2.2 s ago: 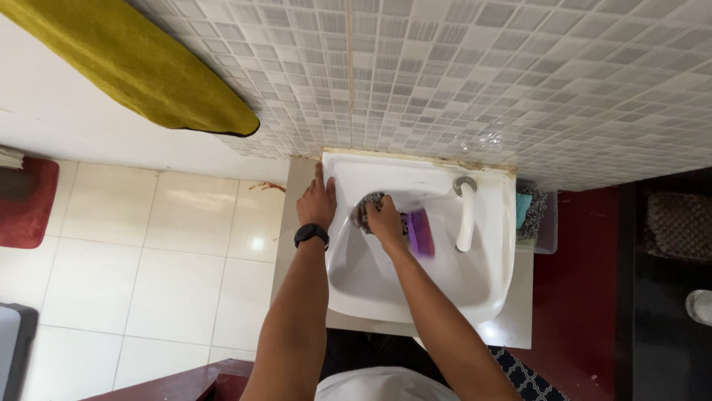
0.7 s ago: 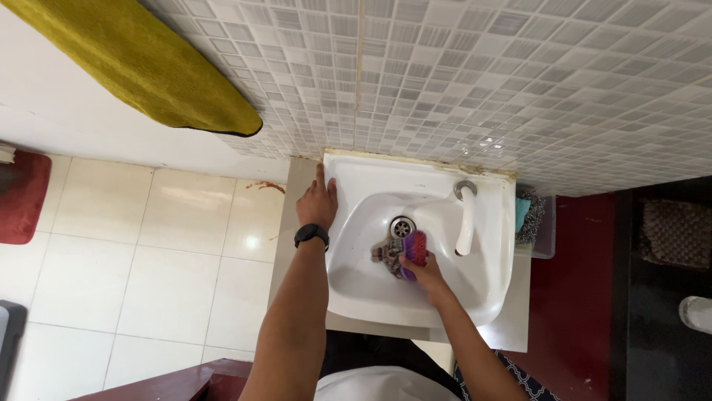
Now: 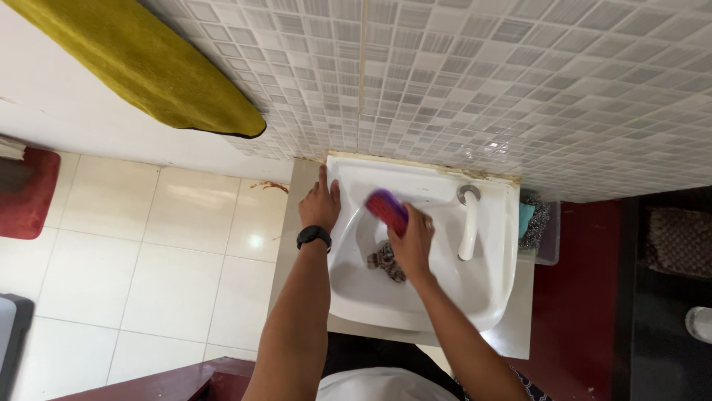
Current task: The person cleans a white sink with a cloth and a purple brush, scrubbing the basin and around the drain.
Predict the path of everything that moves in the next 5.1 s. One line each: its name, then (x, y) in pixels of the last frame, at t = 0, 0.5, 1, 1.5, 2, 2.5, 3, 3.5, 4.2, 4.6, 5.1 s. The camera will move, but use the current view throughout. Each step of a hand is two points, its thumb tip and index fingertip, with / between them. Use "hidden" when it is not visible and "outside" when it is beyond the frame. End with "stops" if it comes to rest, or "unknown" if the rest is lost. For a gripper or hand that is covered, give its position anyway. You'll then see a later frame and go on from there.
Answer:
purple scrub brush with red bristles: (388, 212) (366, 179) stops
gray patterned cleaning cloth: (385, 261) (385, 261) (406, 255) (384, 212) (409, 213) (433, 204) (358, 232) (436, 267) (424, 282) (369, 274) (437, 277)
left hand: (336, 183)/(322, 164) (336, 184)/(322, 163) (336, 183)/(324, 164) (335, 183)/(322, 164) (336, 182)/(323, 162) (336, 182)/(323, 162) (336, 182)/(323, 162) (337, 182)/(324, 163) (333, 186)/(326, 159) (360, 200)/(360, 173) (350, 192)/(350, 169)
right hand: (390, 231)/(403, 203) (377, 219)/(381, 201) (407, 265)/(410, 245) (390, 211)/(398, 205) (413, 206)/(415, 205) (436, 205)/(444, 209) (357, 230)/(353, 230) (437, 276)/(439, 259) (418, 297)/(408, 277) (369, 285)/(367, 258) (437, 292)/(428, 276)

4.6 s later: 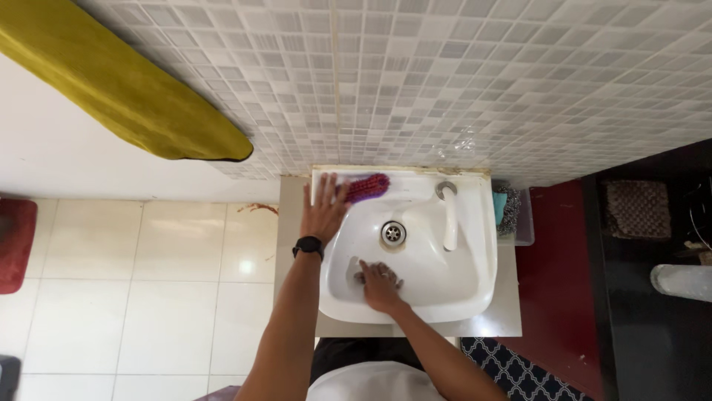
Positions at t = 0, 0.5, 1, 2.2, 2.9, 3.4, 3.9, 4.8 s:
gray patterned cleaning cloth: (365, 274) (429, 269) (388, 281) (356, 270) (355, 256) (418, 225) (368, 257) (355, 249)
left hand: (348, 205)/(346, 180) (338, 199)/(337, 177) (323, 190)/(307, 174) (320, 191)/(309, 183) stops
right hand: (366, 285)/(361, 260) (430, 283)/(420, 269) (395, 289)/(392, 281) (359, 288)/(349, 276) (353, 272)/(349, 261) (414, 234)/(412, 222) (372, 273)/(366, 266) (355, 263)/(350, 250)

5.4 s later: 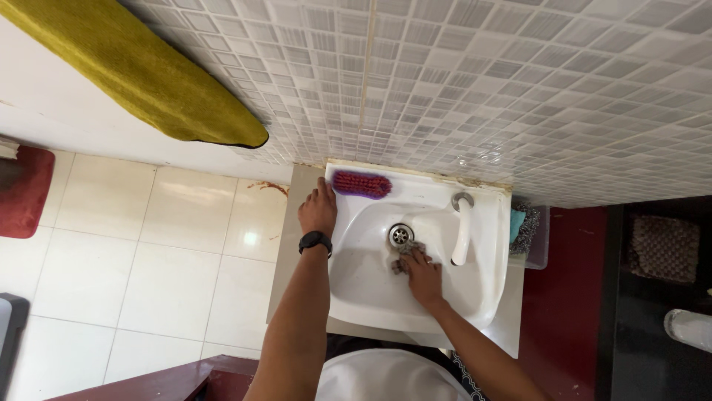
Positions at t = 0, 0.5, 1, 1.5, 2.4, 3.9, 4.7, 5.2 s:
gray patterned cleaning cloth: (407, 256) (413, 252) (368, 239) (419, 234) (414, 255) (398, 230) (410, 263) (421, 255)
right hand: (412, 272)/(404, 257) (412, 267)/(404, 249) (371, 256)/(363, 237) (413, 248)/(416, 230) (413, 264)/(414, 253) (401, 237)/(409, 213) (413, 276)/(408, 253) (423, 267)/(432, 249)

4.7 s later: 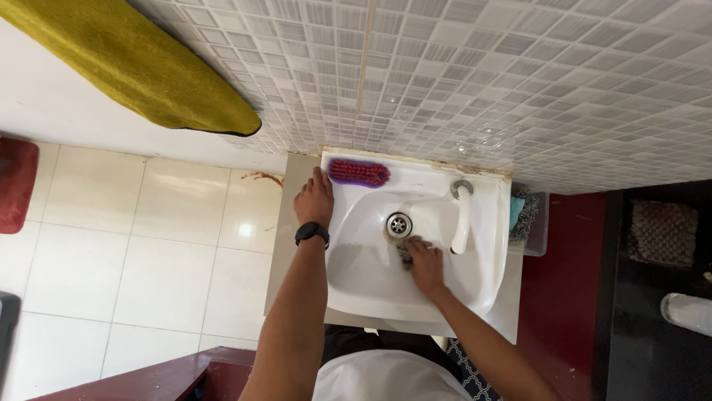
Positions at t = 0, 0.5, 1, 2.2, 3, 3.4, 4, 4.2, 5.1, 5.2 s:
gray patterned cleaning cloth: (409, 253) (420, 244) (407, 247) (410, 243) (421, 241) (382, 250) (429, 241) (421, 249) (381, 253) (361, 259)
left hand: (325, 175)/(320, 172) (325, 174)/(319, 171) (325, 174)/(318, 170) (325, 175)/(318, 171) (327, 176)/(321, 172) (328, 176)/(320, 170) (330, 179)/(317, 167) (331, 179)/(320, 168) (334, 188)/(322, 179) (333, 188)/(320, 176)
right hand: (413, 266)/(407, 243) (423, 256)/(432, 238) (413, 260)/(415, 251) (414, 257)/(404, 248) (423, 256)/(415, 249) (374, 255)/(379, 242) (429, 258)/(430, 240) (411, 263)/(411, 244) (375, 261)/(366, 245) (359, 275)/(347, 254)

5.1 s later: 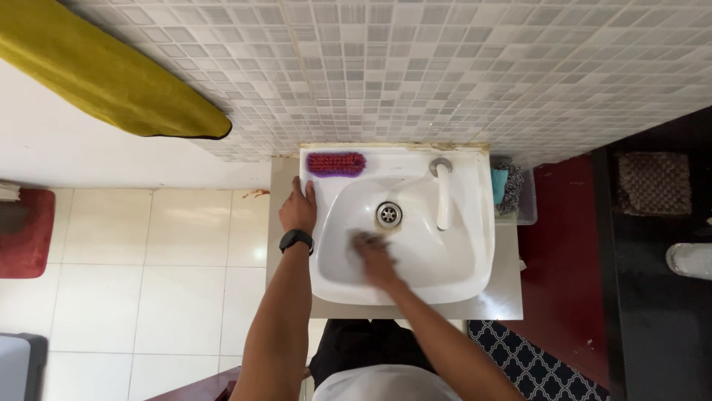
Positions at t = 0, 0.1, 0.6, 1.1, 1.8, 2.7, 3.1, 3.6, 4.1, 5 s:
gray patterned cleaning cloth: (366, 242) (345, 249) (411, 236) (349, 238) (349, 238) (349, 238) (365, 244) (375, 199) (400, 226) (381, 195)
left hand: (310, 183)/(298, 178) (309, 184)/(296, 175) (310, 185)/(300, 165) (308, 184)/(298, 164) stops
right hand: (363, 251)/(353, 237) (347, 266)/(334, 247) (416, 249)/(408, 234) (349, 215)/(360, 186) (352, 183)/(360, 163) (349, 169)/(376, 156) (373, 254)/(367, 242) (376, 205)/(384, 190) (404, 238)/(396, 224) (401, 188)/(404, 196)

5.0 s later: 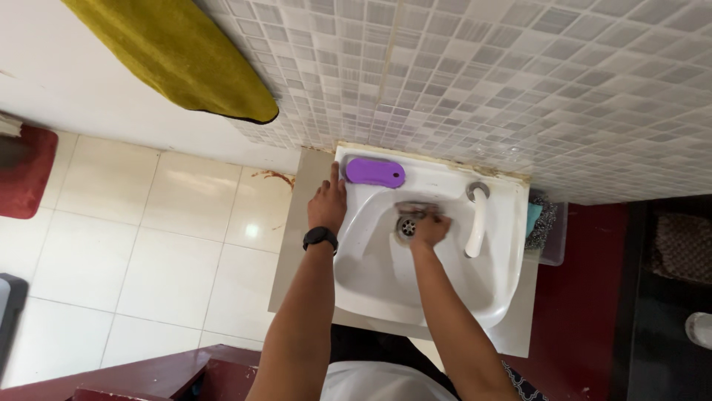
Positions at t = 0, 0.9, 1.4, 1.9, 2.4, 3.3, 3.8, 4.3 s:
gray patterned cleaning cloth: (416, 211) (371, 264) (423, 248) (396, 218) (383, 214) (425, 224) (373, 240) (437, 214)
right hand: (433, 205)/(434, 214) (373, 277)/(368, 259) (416, 254)/(424, 240) (399, 213)/(407, 205) (383, 217)/(388, 207) (426, 238)/(430, 226) (376, 247)/(382, 233) (442, 213)/(457, 212)

